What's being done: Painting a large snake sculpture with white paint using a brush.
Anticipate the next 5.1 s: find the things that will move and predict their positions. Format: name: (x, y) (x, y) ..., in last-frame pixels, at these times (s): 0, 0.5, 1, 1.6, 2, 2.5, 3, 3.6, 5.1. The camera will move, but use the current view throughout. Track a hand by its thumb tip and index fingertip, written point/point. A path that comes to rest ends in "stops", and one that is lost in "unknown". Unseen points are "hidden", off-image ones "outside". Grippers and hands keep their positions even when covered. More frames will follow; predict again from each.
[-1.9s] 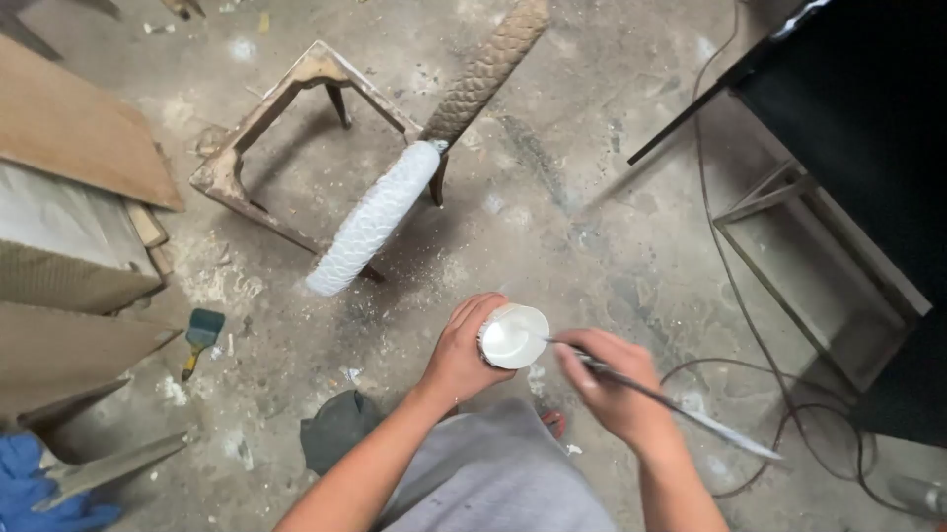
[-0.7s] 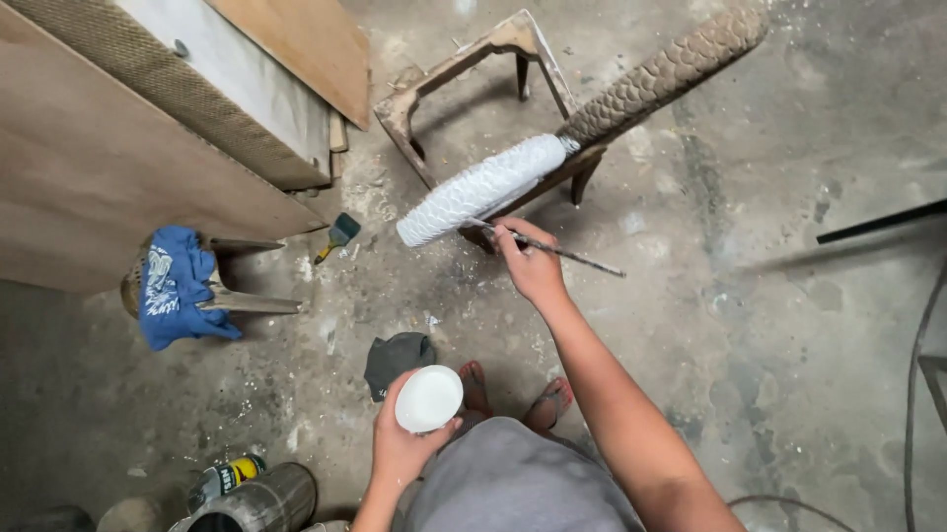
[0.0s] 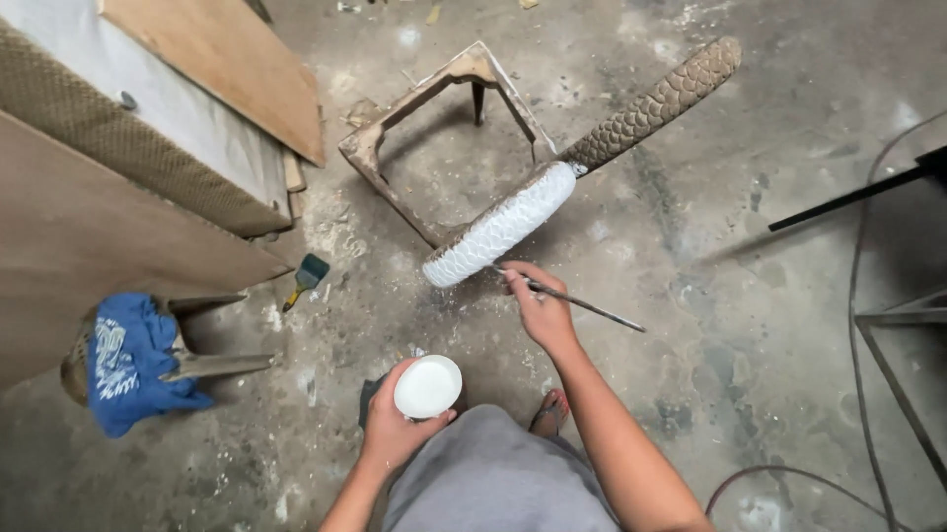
small cup of white paint: (428, 389) (425, 375) (427, 375) (434, 379) (437, 375) (444, 365) (475, 362) (468, 369) (556, 350)
long thin paintbrush: (567, 297) (537, 328) (566, 306) (574, 308) (544, 324) (636, 380) (668, 446) (603, 450) (708, 339)
left hand: (451, 413)/(418, 362) (443, 404)/(418, 349) (445, 403)/(422, 351) (451, 406)/(429, 353) (454, 403)/(431, 350) (460, 395)/(441, 338) (479, 395)/(477, 331) (466, 402)/(473, 337) (574, 372)/(543, 323)
right hand: (511, 273)/(502, 268) (500, 281)/(496, 268) (520, 264)/(516, 253) (544, 261)/(540, 248) (515, 284)/(511, 271) (604, 343)/(596, 344) (601, 392)/(597, 385) (527, 401)/(525, 398) (649, 344)/(640, 346)

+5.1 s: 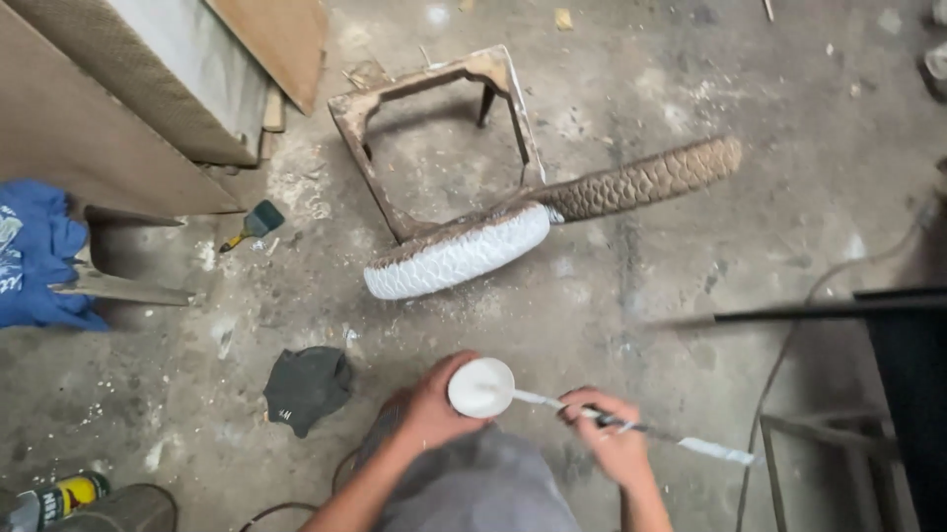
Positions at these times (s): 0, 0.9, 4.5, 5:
small cup of white paint: (481, 389) (441, 317) hidden hidden
long thin paintbrush: (627, 424) (518, 314) (570, 257) (581, 263)
left hand: (491, 417)/(476, 358) (449, 331)/(439, 304) unknown
right hand: (571, 412)/(562, 411) (496, 311)/(491, 312) (531, 237)/(523, 236) (506, 252)/(502, 254)

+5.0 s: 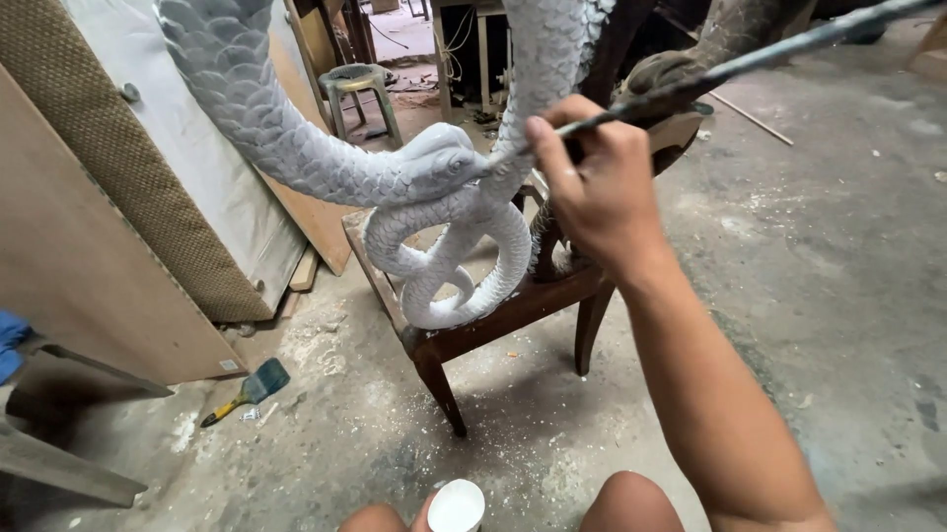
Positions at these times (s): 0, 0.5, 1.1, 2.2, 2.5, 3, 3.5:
long thin paintbrush: (695, 84) (696, 108) (655, 203) (542, 433) (569, 429) (565, 452) (600, 357)
right hand: (526, 127)/(520, 147) (547, 133)/(543, 153) (589, 174)/(574, 181) (492, 458)/(490, 464) (516, 449)/(514, 454) (523, 461)/(522, 470) (562, 330)/(549, 299)

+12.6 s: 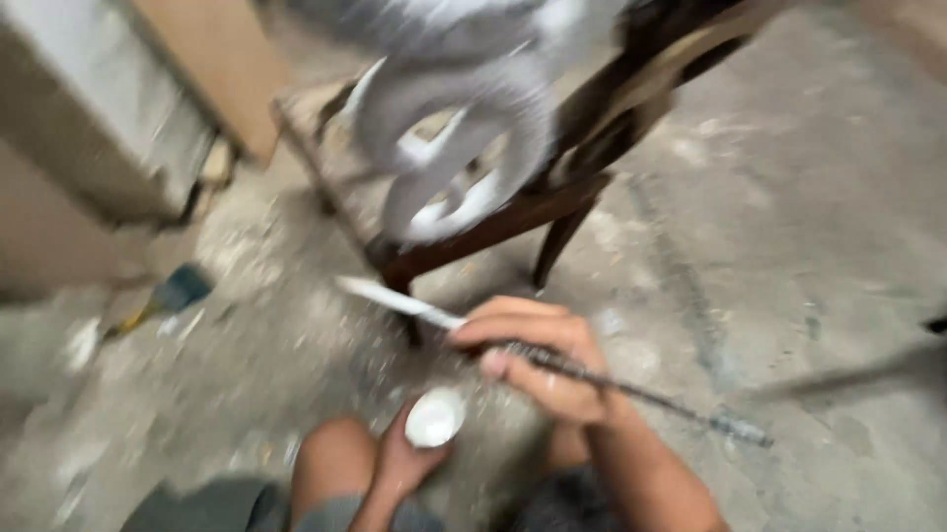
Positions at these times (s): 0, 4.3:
long thin paintbrush: (550, 359) (703, 232)
right hand: (487, 376)/(454, 357) (625, 202)/(610, 186)

